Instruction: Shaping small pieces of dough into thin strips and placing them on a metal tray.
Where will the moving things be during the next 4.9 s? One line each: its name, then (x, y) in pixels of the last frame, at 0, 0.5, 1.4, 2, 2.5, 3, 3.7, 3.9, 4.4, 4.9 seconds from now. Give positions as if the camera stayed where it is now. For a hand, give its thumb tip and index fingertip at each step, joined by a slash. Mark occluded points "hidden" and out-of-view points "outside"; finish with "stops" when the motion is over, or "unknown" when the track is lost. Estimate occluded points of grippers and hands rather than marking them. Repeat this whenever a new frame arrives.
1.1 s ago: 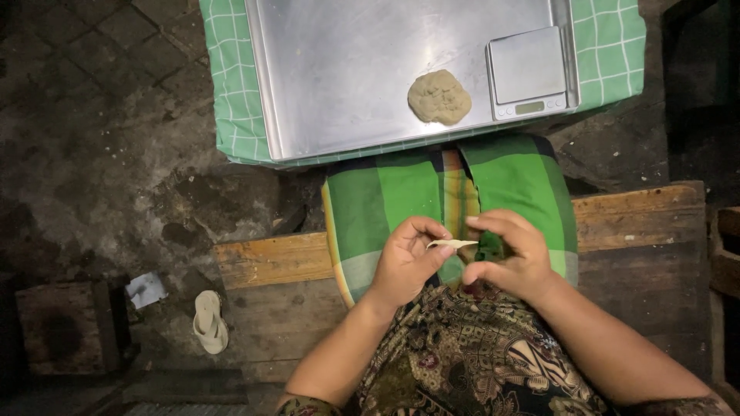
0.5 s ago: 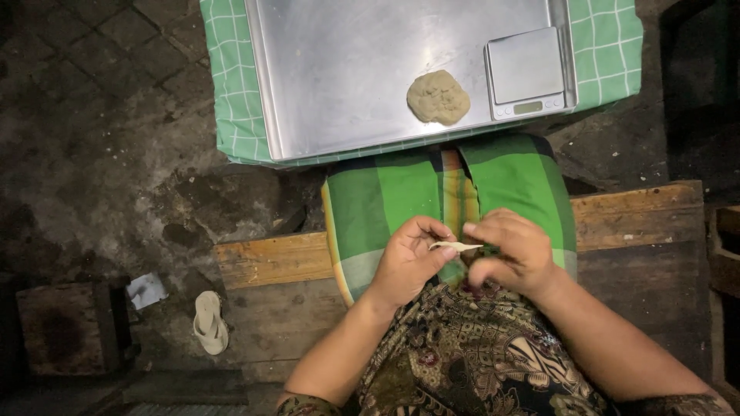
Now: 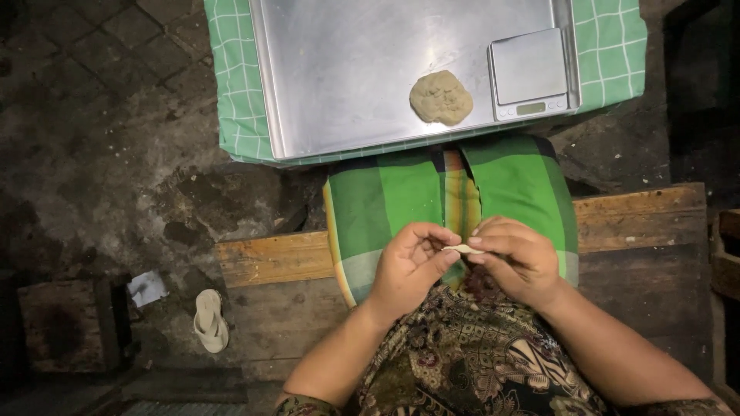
thin tapered dough strip: (461, 248) (477, 251) (461, 250) (462, 242) stops
left hand: (459, 256)/(450, 232) (459, 253)/(459, 244) (463, 260)/(461, 238) (460, 248)/(459, 235) (456, 241)/(458, 226) (465, 246)/(456, 224) (467, 248)/(453, 224) (465, 250)/(455, 229) (460, 249)/(449, 223) (452, 247)/(440, 222)

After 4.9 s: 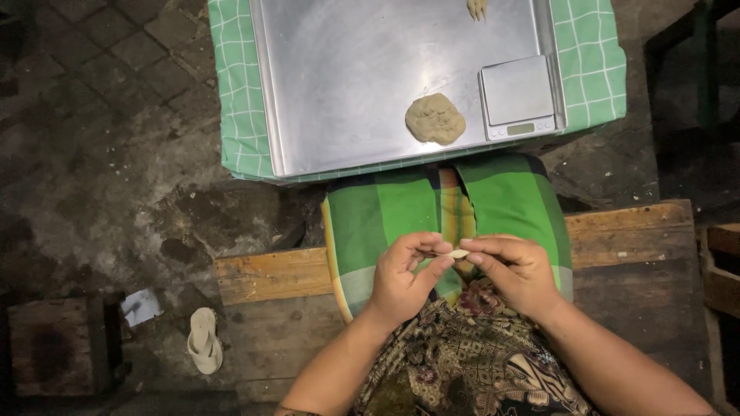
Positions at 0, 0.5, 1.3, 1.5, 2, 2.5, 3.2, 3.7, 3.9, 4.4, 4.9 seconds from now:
thin tapered dough strip: (458, 253) (460, 250) (457, 250) (462, 256) (461, 250) (459, 253) (460, 252) (457, 253) (457, 252) (499, 7) outside
left hand: (449, 260)/(437, 236) (444, 259)/(436, 237) (449, 261)/(441, 236) (452, 260)/(444, 239) (450, 258)/(442, 236) (448, 257)/(437, 232) (455, 255)/(456, 243) (457, 258)/(455, 241) (455, 251)/(454, 234) (457, 237)/(461, 222) (448, 231)/(453, 219)
right hand: (468, 259)/(464, 249) (474, 256)/(471, 245) (463, 262)/(463, 249) (461, 264)/(461, 251) (463, 260)/(462, 249) (462, 261)/(462, 250) (463, 261)/(463, 245) (462, 262)/(460, 249) (462, 259)/(464, 244) (505, 20)/(509, 16) outside

